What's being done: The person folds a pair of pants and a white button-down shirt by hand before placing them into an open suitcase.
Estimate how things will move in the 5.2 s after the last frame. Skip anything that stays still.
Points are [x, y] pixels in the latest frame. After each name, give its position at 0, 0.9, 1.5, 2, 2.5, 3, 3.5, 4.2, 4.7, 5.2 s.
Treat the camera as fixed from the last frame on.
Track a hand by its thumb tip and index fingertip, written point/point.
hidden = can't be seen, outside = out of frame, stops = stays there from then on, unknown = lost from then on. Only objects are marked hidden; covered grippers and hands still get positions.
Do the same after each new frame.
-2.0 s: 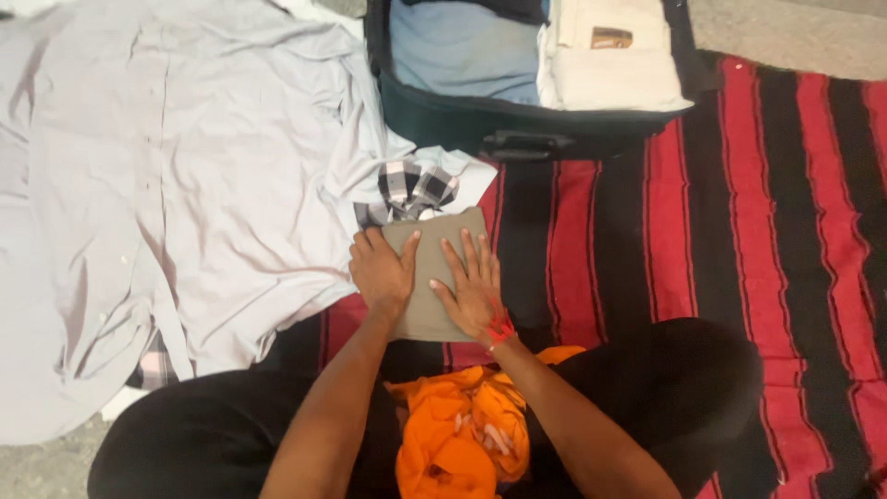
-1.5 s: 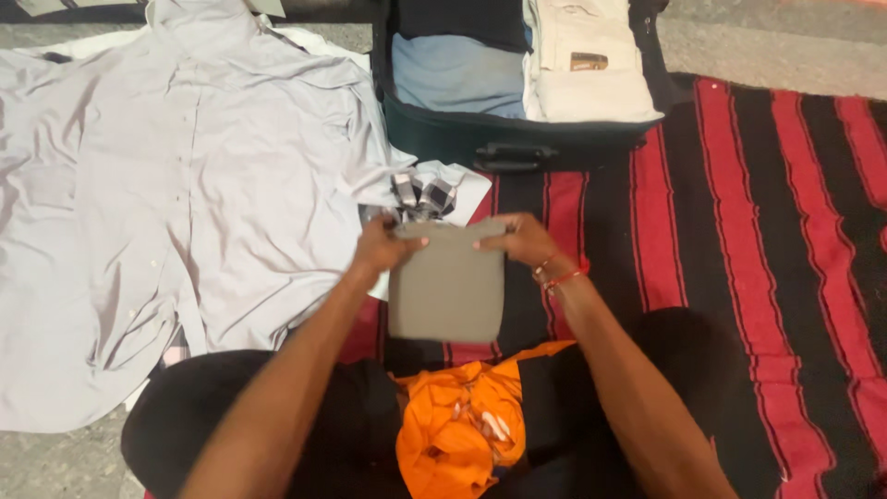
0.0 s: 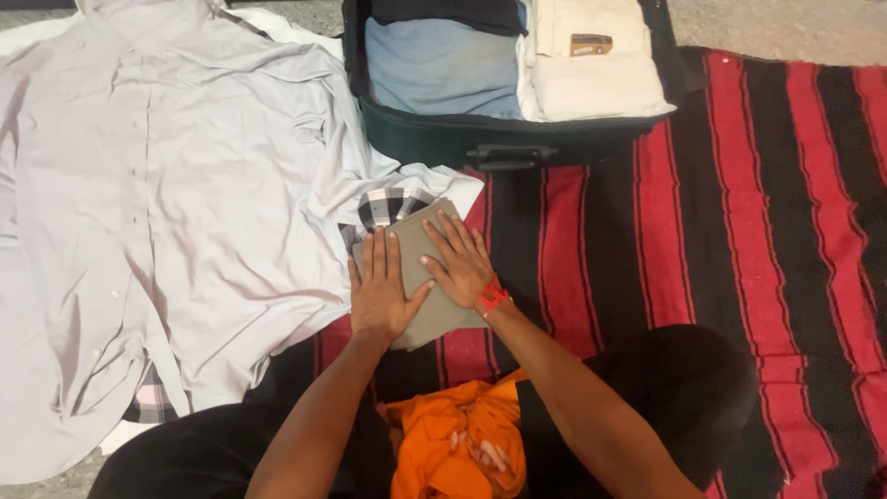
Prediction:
folded khaki pants: [419, 274] [472, 286] [531, 102] [481, 37] [471, 48] [485, 42] [482, 69] [473, 51] stops
left hand: [431, 283]/[389, 233] [435, 289]/[436, 299] [499, 162]/[472, 149] [466, 86]/[440, 75] [434, 85]/[411, 43] [439, 92]/[419, 64] [453, 94]/[438, 35] [452, 110]/[427, 43] [448, 125]/[437, 27] [448, 124]/[431, 38]
right hand: [425, 261]/[426, 222] [506, 278]/[509, 282] [609, 77]/[601, 64] [497, 85]/[507, 85] [501, 86]/[539, 48] [497, 97]/[525, 68] [461, 73]/[475, 35] [455, 80]/[469, 37] [451, 62]/[473, 22] [451, 65]/[468, 44]

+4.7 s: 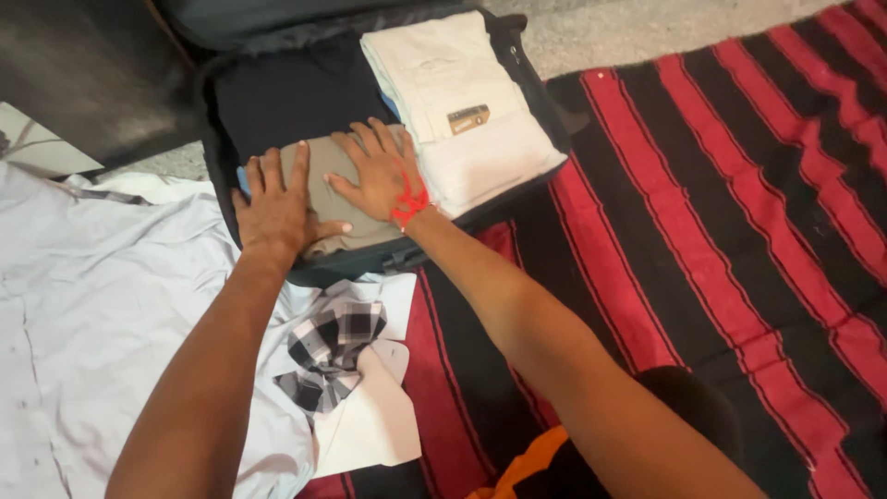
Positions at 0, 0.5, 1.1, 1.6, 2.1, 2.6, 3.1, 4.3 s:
left hand: [350, 236]/[304, 147] [349, 236]/[303, 157] [348, 238]/[312, 143] [333, 267]/[314, 158] [334, 268]/[311, 159] [346, 267]/[318, 156] [349, 267]/[320, 156] [355, 275]/[325, 163]
right hand: [329, 179]/[338, 133] [329, 183]/[341, 154] [329, 178]/[332, 121] [328, 183]/[335, 130] [311, 143]/[337, 118] [292, 148]/[296, 104] [274, 154]/[271, 107] [383, 122]/[397, 92]

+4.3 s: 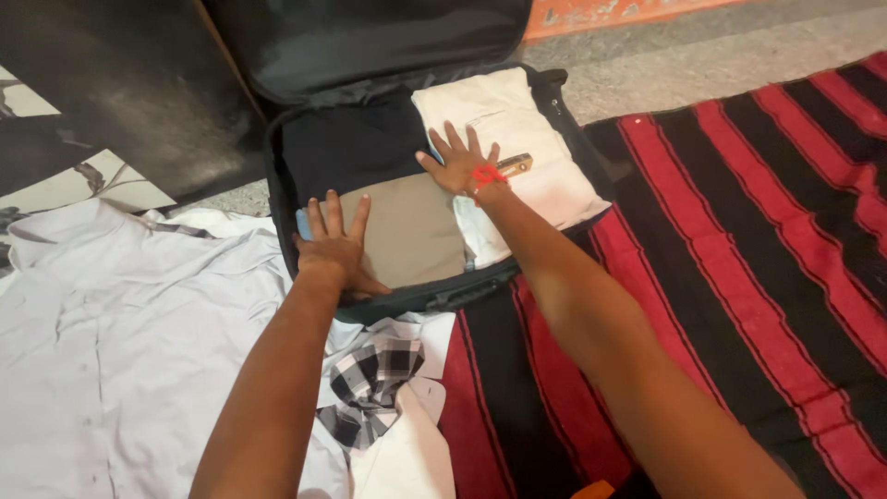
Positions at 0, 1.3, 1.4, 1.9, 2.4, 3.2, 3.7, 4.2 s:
white button-down shirt: [111, 363] [111, 363] [111, 363] [111, 363] [94, 458] [91, 489] outside [139, 447]
left hand: [387, 301]/[364, 196] [373, 241]/[360, 186] [375, 244]/[361, 186] [374, 307]/[352, 255] [311, 456]/[297, 420] [390, 408]/[386, 402] [438, 428]/[425, 435] outside/[259, 484]
right hand: [418, 158]/[432, 131] [409, 254]/[390, 198] [413, 254]/[396, 198] [415, 303]/[411, 254] [493, 376]/[480, 339] [468, 439]/[454, 396] [417, 464]/[407, 447] [436, 376]/[426, 377]

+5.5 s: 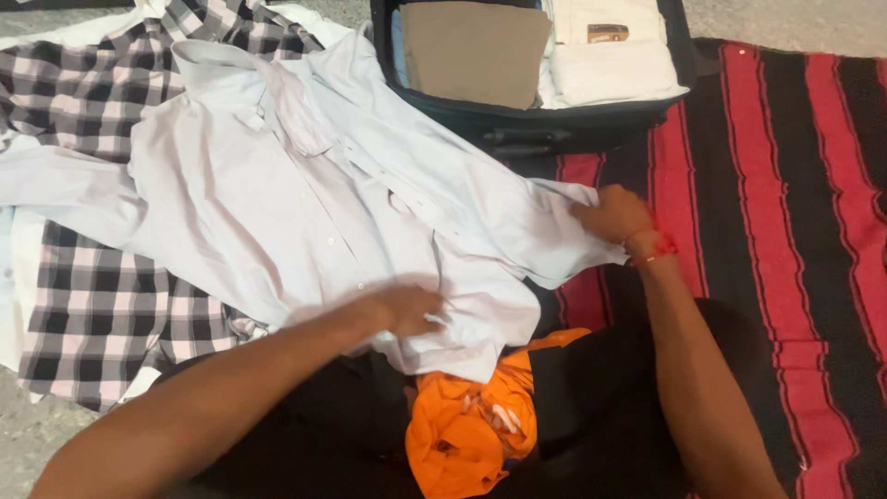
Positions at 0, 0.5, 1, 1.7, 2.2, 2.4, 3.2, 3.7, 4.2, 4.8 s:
white button-down shirt: [353, 208] [345, 208] [342, 200] [326, 191] [331, 191] [326, 198] [394, 252] [438, 287] [447, 277] [457, 276]
left hand: [443, 333]/[444, 316] [383, 263]/[349, 271] [362, 229]/[343, 254] [404, 250]/[389, 264] [413, 317]/[413, 317] [401, 280]/[387, 275] [456, 229]/[451, 234] [432, 264]/[422, 254] [389, 260]/[381, 230] [438, 208]/[417, 181]
right hand: [574, 206]/[596, 206] [500, 234]/[507, 199] [504, 222]/[507, 220] [491, 237]/[504, 224] [487, 223]/[485, 230] [462, 293]/[467, 299] [512, 262]/[511, 278] [478, 264]/[479, 231] [537, 222]/[555, 189] [529, 202]/[552, 174]

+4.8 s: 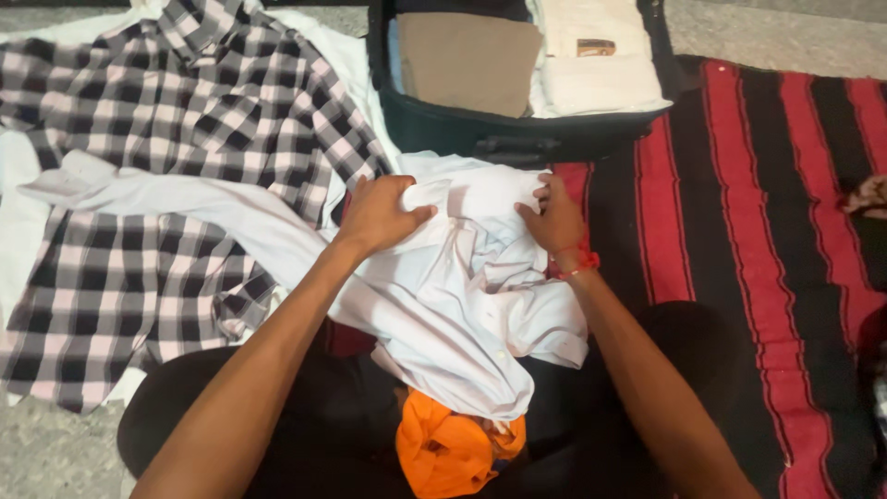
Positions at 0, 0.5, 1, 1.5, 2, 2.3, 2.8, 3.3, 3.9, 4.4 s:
left hand: [432, 211]/[411, 186] [457, 216]/[448, 208] [457, 231]/[463, 222] [436, 224]/[443, 217] [437, 216]/[441, 217] [440, 226]/[448, 220] [444, 216]/[458, 218] [451, 212]/[454, 208] [450, 216]/[459, 201] [469, 212]/[461, 220]
right hand: [518, 208]/[540, 182] [501, 226]/[506, 221] [505, 210]/[499, 199] [499, 220]/[491, 198] [489, 231]/[464, 230] [488, 235]/[478, 222] [516, 191]/[523, 186] [513, 193]/[522, 187] [514, 191]/[524, 185] [500, 195]/[491, 188]

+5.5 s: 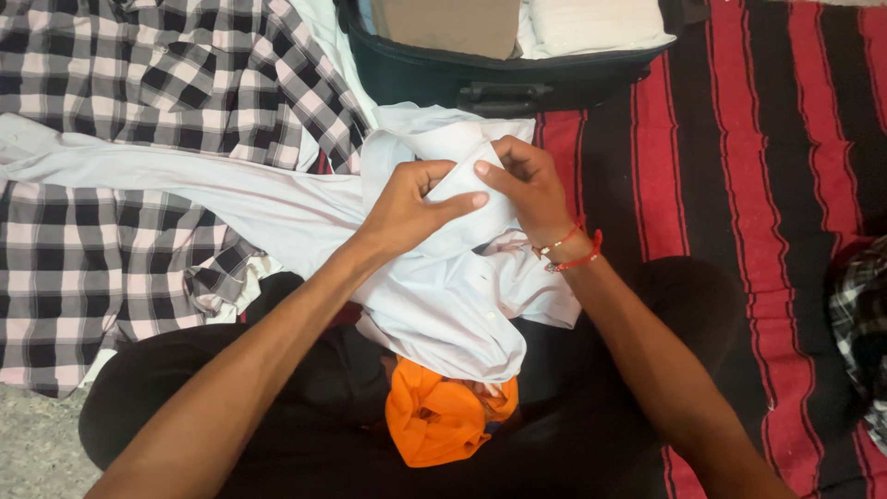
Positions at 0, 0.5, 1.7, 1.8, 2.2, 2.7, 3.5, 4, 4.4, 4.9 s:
left hand: [475, 196]/[479, 187] [475, 188]/[470, 194] [476, 188]/[476, 180] [474, 188]/[470, 183] [477, 181]/[474, 184] [482, 183]/[479, 182] [481, 182]/[481, 169] [481, 187]/[482, 177] [482, 192]/[489, 203] [478, 203]/[468, 203]
right hand: [478, 166]/[478, 168] [498, 172]/[492, 139] [477, 198]/[470, 152] [477, 195]/[471, 154] [476, 186]/[471, 158] [495, 173]/[481, 176] [486, 195]/[487, 135] [486, 184]/[477, 154] [501, 179]/[495, 181] [491, 168]/[490, 177]

